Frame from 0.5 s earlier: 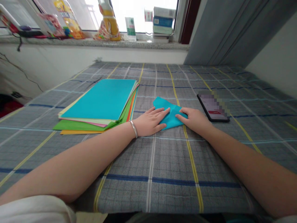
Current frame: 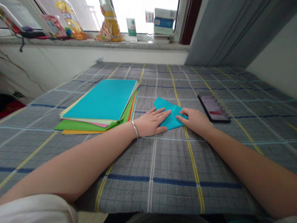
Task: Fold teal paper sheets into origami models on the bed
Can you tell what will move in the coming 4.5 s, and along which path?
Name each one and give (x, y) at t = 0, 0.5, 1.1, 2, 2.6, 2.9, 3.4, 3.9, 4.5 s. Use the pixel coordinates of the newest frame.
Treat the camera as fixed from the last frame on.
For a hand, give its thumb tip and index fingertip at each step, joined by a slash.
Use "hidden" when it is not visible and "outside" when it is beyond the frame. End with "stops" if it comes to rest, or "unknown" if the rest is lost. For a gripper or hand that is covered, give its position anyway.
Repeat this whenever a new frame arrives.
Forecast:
right hand: (177, 116)/(180, 117) (178, 116)/(180, 117) (178, 116)/(181, 117) (174, 127)/(171, 127) (174, 127)/(170, 126) (174, 127)/(171, 126) (174, 128)/(171, 127) (175, 130)/(169, 132) (184, 128)/(179, 131)

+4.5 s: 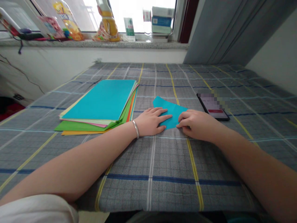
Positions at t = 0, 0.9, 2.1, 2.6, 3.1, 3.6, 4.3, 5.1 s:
folded teal origami paper: (172, 114) (172, 114) (171, 113) (172, 112) (171, 109) (173, 109) (172, 107) (170, 101)
right hand: (183, 126)/(178, 130) (196, 124)/(192, 127) (173, 129)/(168, 127) (174, 124)/(175, 126) (177, 118)/(174, 120) (183, 115)/(180, 117) (196, 110)/(195, 111) (202, 106)/(202, 107)

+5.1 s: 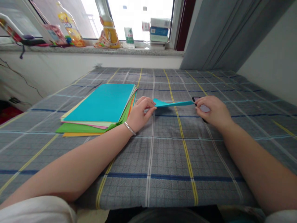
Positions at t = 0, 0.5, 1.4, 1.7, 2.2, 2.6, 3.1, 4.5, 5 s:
folded teal origami paper: (167, 104) (170, 104) (170, 107) (170, 107) (171, 107) (172, 101) (170, 110) (171, 108) (169, 111)
left hand: (157, 108)/(154, 111) (165, 118)/(163, 118) (166, 118)/(164, 120) (165, 118)/(163, 119) (165, 119)/(162, 119) (166, 116)/(161, 115) (172, 123)/(167, 122) (159, 113)/(161, 114) (150, 112)/(153, 111)
right hand: (197, 108)/(197, 109) (176, 115)/(176, 116) (175, 117)/(174, 120) (178, 117)/(176, 119) (178, 117)/(177, 119) (178, 113)/(175, 115) (170, 119)/(171, 121) (185, 112)/(182, 111) (176, 119)/(174, 120)

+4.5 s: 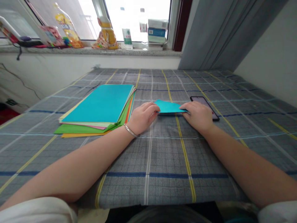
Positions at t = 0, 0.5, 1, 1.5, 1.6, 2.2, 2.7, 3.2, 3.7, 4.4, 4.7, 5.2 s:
folded teal origami paper: (169, 108) (167, 111) (165, 114) (165, 128) (162, 131) (168, 123) (168, 123) (167, 123) (167, 121) stops
left hand: (157, 113)/(159, 113) (149, 112)/(151, 111) (153, 110)/(152, 104) (156, 113)/(159, 111) (156, 113)/(159, 111) (160, 118)/(163, 110) (163, 124)/(169, 117) (165, 137)/(169, 118) (165, 134)/(168, 116) (163, 130)/(163, 117) (165, 134)/(166, 116) (164, 131)/(166, 123)
right hand: (183, 111)/(180, 110) (174, 119)/(172, 119) (175, 118)/(170, 114) (178, 109)/(176, 105) (176, 111)/(175, 109) (184, 113)/(189, 118) (177, 117)/(175, 112) (169, 124)/(165, 113) (172, 120)/(166, 113) (181, 120)/(178, 118) (173, 133)/(168, 120) (175, 128)/(171, 126)

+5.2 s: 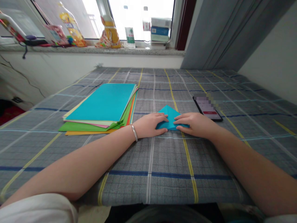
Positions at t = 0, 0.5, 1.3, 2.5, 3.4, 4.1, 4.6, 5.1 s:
left hand: (166, 131)/(168, 123) (166, 125)/(160, 123) (159, 116)/(155, 116) (161, 125)/(162, 122) (157, 116)/(155, 115) (168, 124)/(169, 113) (169, 132)/(176, 120) (169, 132)/(175, 119)
right hand: (178, 127)/(174, 126) (180, 121)/(179, 124) (177, 115)/(177, 116) (176, 126)/(171, 126) (179, 116)/(180, 115) (179, 117)/(180, 116) (184, 115)/(185, 115) (190, 118)/(188, 113)

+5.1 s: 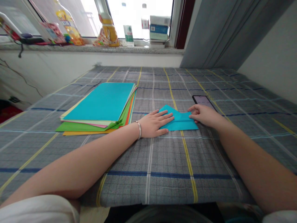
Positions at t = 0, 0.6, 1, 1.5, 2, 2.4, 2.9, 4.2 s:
left hand: (168, 131)/(174, 119) (169, 132)/(175, 121) (168, 133)/(174, 121) (168, 133)/(172, 123) (168, 133)/(172, 124) (168, 131)/(172, 123) (162, 133)/(166, 124) (138, 126)/(145, 122)
right hand: (190, 117)/(187, 112) (180, 121)/(175, 122) (179, 123)/(176, 125) (189, 122)/(189, 126) unknown

